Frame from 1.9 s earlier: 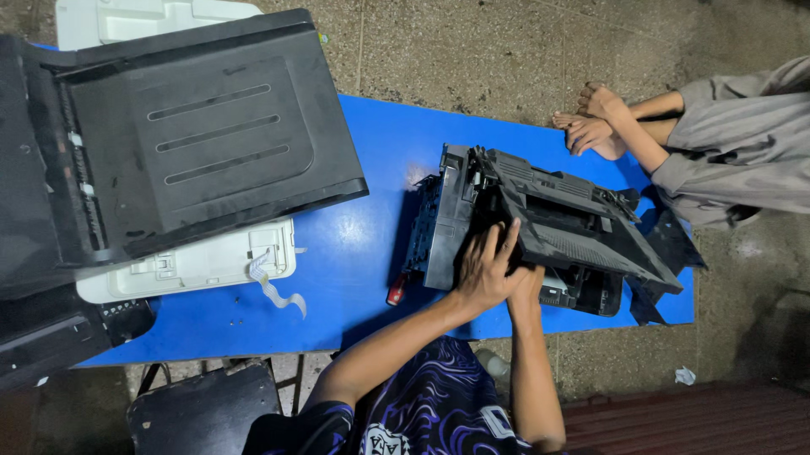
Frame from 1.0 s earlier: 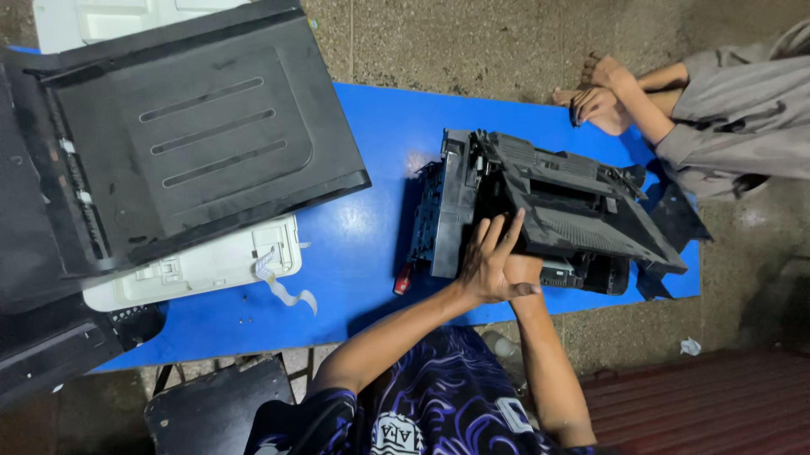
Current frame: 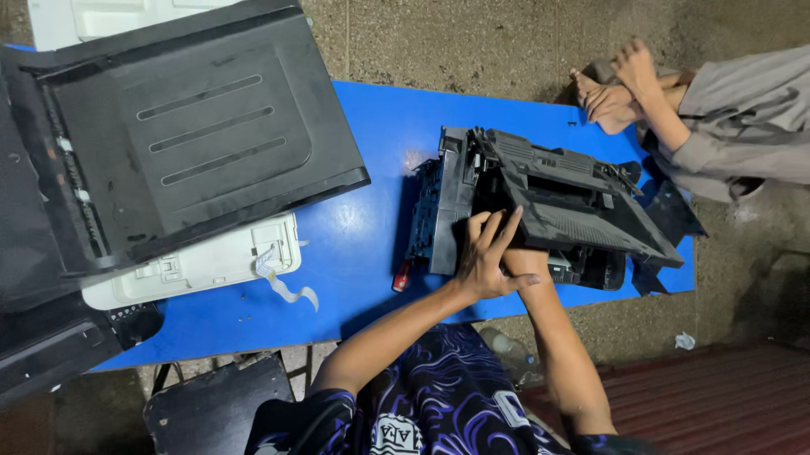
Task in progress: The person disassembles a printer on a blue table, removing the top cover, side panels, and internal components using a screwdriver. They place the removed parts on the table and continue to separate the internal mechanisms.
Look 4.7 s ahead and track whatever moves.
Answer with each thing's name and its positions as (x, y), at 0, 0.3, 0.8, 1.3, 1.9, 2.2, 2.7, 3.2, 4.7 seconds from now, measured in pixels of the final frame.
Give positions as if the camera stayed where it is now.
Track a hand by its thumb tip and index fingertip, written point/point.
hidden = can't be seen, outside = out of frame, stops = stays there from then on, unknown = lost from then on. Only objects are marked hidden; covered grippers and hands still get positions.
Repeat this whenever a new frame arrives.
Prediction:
black printer top cover: (582, 205) (583, 202) (578, 204) (586, 205) (578, 206) (568, 202) (562, 198) (567, 195) (551, 195)
small thin screwdriver: hidden hidden hidden (529, 277) (551, 262) (565, 265) (598, 294) hidden (561, 265)
left hand: (541, 281)/(517, 208) (540, 283)/(514, 209) (541, 272)/(513, 211) (529, 261)/(507, 198) (492, 190)/(492, 164) (503, 176)/(509, 166) (508, 177)/(515, 178) (515, 174)/(510, 171) (516, 176)/(507, 175)
right hand: (492, 229)/(500, 207) (495, 227)/(501, 207) (473, 246)/(488, 215) (525, 266)/(538, 277) (546, 236)/(545, 221) (554, 233)/(557, 220) (578, 251)/(591, 240) (607, 247)/(611, 225) (554, 232)/(545, 204)

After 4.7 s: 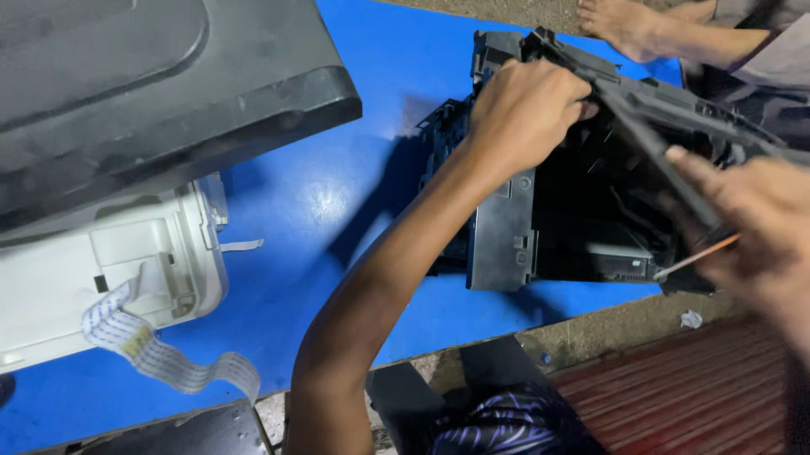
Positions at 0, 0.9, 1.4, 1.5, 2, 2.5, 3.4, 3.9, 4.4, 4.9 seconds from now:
black printer top cover: (671, 133) outside outside outside outside outside hidden hidden hidden hidden
black printer body: (582, 190) (582, 190) (582, 190) (582, 190) (582, 190) (582, 190) (582, 190) (582, 190) (582, 190) (583, 172)
small thin screwdriver: (699, 257) hidden hidden hidden hidden hidden (546, 373) (465, 306) (536, 287) (536, 287)
left hand: (593, 106)/(573, 108) (534, 177)/(545, 119) (525, 177)/(524, 104) (536, 178)/(531, 103) (736, 343)/(702, 282) outside unknown
right hand: (674, 197)/(672, 146) outside outside outside outside (762, 219)/(685, 213) (524, 372)/(523, 351) (467, 302)/(463, 295) (552, 323)/(548, 311) (659, 183)/(720, 135)

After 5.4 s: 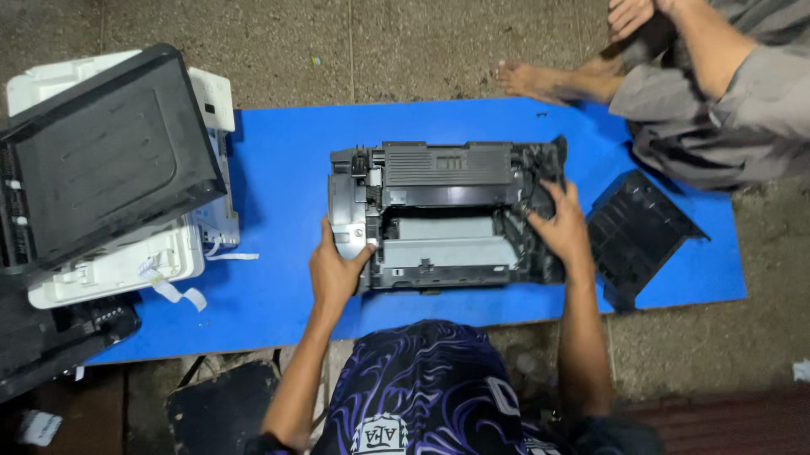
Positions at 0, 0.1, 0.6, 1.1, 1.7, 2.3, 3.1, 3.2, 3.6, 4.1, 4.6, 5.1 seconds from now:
red-handled screwdriver: hidden hidden hidden (272, 339) (497, 306) (430, 171) (379, 181) (381, 181) (383, 181) (384, 184) (352, 185) (338, 187)
left hand: (367, 245)/(326, 215) (355, 247)/(326, 226) (347, 288)/(345, 269) (296, 330)/(269, 330) (372, 310)/(354, 294) (377, 189)/(375, 162) (378, 216)/(360, 184) (378, 215)/(359, 184) (376, 214)/(357, 183) (370, 212)/(350, 182) (337, 195)/(339, 181) (366, 203)/(377, 181)
right hand: (528, 214)/(544, 180) (531, 213)/(546, 180) (535, 211)/(551, 181) (450, 313)/(442, 279) (470, 314)/(503, 297) (413, 181)/(438, 148) (372, 193)/(378, 172) (372, 195)/(378, 176) (372, 193)/(384, 177) (371, 191)/(383, 174) (374, 207)/(362, 198) (364, 209)/(348, 195)

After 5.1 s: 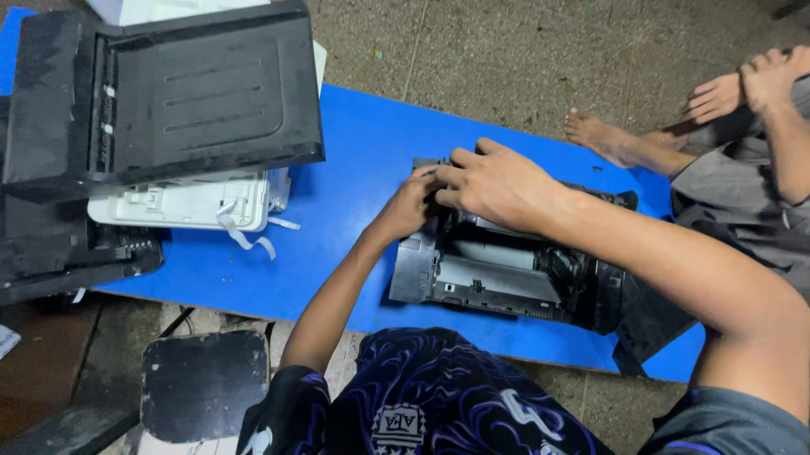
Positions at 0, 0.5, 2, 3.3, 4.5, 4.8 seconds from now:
red-handled screwdriver: (445, 187) (452, 187) (454, 188) (692, 263) (688, 303) (670, 230)
left hand: (436, 208)/(455, 190) (445, 205)/(462, 189) (449, 199)/(458, 182) (365, 239)/(360, 232) (545, 277)/(543, 254) (571, 244)/(598, 215)
right hand: (461, 215)/(448, 197) (472, 207)/(461, 203) (471, 213)/(474, 202) (665, 267)/(726, 250) (663, 297)/(714, 294) (650, 233)/(693, 216)

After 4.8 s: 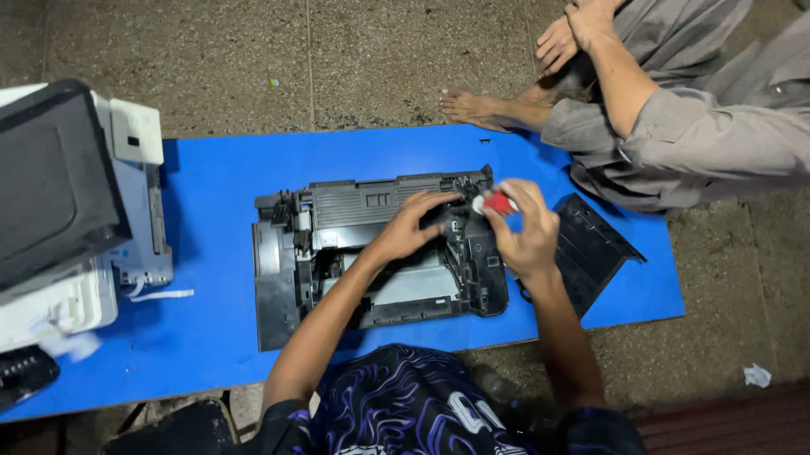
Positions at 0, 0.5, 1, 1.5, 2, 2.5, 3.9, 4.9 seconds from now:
red-handled screwdriver: (497, 202) (485, 183) (487, 190) (470, 186) (490, 169) (476, 173) (487, 179) (484, 182)
left hand: (441, 234)/(455, 199) (434, 220)/(460, 198) (439, 216)/(460, 195) (469, 200)/(472, 189) (474, 188)/(474, 174) (464, 191)/(476, 161) (481, 200)/(467, 186) (477, 202)/(476, 181)
right hand: (486, 208)/(507, 183) (471, 187)/(485, 159) (464, 188)/(489, 175) (479, 198)/(456, 174) (508, 172)/(481, 170) (501, 169)/(462, 166) (492, 189)/(485, 173) (490, 192)/(481, 176)

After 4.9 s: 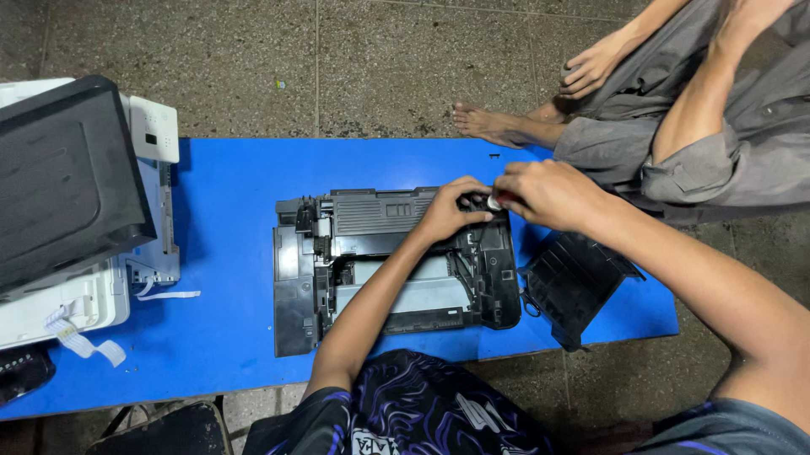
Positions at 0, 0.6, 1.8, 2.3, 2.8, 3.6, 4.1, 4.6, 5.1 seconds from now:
red-handled screwdriver: (504, 198) (506, 199) (551, 170) (525, 154) (487, 155) (530, 205) (510, 216) (535, 212) (510, 209)
left hand: (490, 216)/(489, 196) (488, 214)/(487, 194) (465, 219)/(465, 216) (465, 234)/(463, 231) (467, 253)/(462, 245) (442, 241)/(439, 223) (448, 243)/(444, 220) (451, 244)/(448, 219) (467, 227)/(472, 214)
right hand: (509, 208)/(501, 192) (508, 204)/(501, 190) (535, 178)/(550, 151) (509, 167)/(532, 129) (478, 175)/(494, 139) (515, 216)/(532, 191) (502, 227)/(514, 199) (518, 221)/(538, 193) (496, 218)/(509, 192)

